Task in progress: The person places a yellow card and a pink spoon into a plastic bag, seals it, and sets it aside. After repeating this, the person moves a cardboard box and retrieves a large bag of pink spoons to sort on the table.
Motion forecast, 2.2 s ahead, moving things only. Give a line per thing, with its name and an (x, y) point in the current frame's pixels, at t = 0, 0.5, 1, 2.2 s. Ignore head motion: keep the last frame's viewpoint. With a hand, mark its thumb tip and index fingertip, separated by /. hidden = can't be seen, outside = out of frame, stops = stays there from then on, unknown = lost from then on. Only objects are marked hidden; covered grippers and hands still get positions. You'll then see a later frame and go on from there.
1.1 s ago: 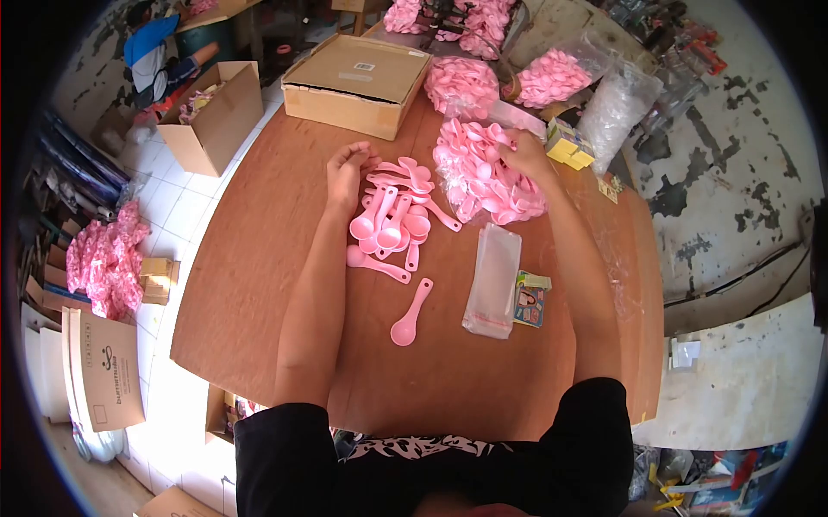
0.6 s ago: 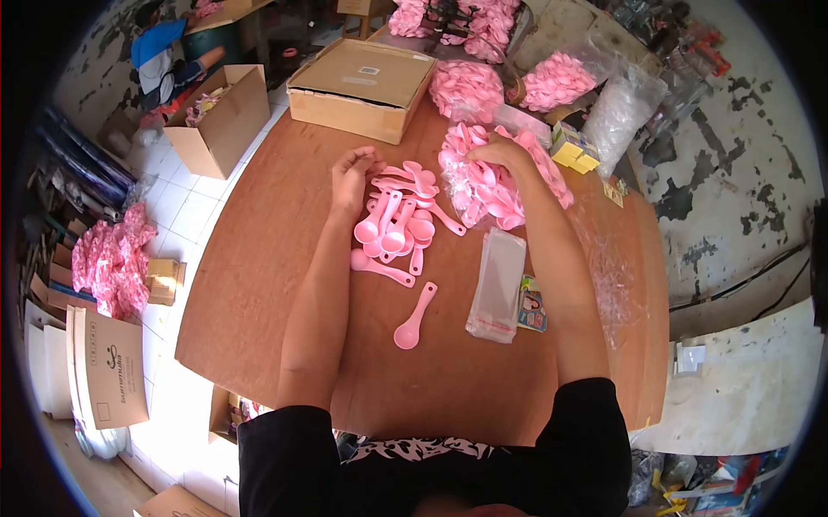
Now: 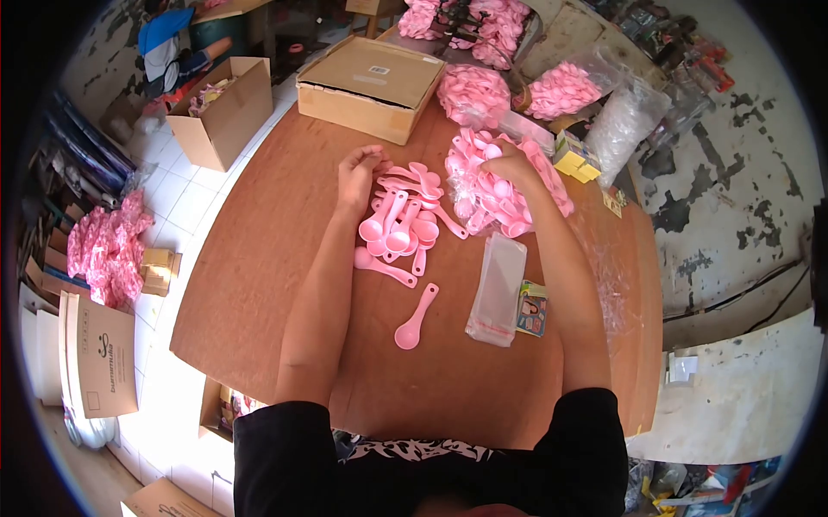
handful of small pink spoons: hidden (508, 163) (541, 160) (418, 180)
right hand: (480, 166)/(487, 140) (512, 165)/(518, 141) (544, 142)/(548, 128) (409, 168)/(423, 158)

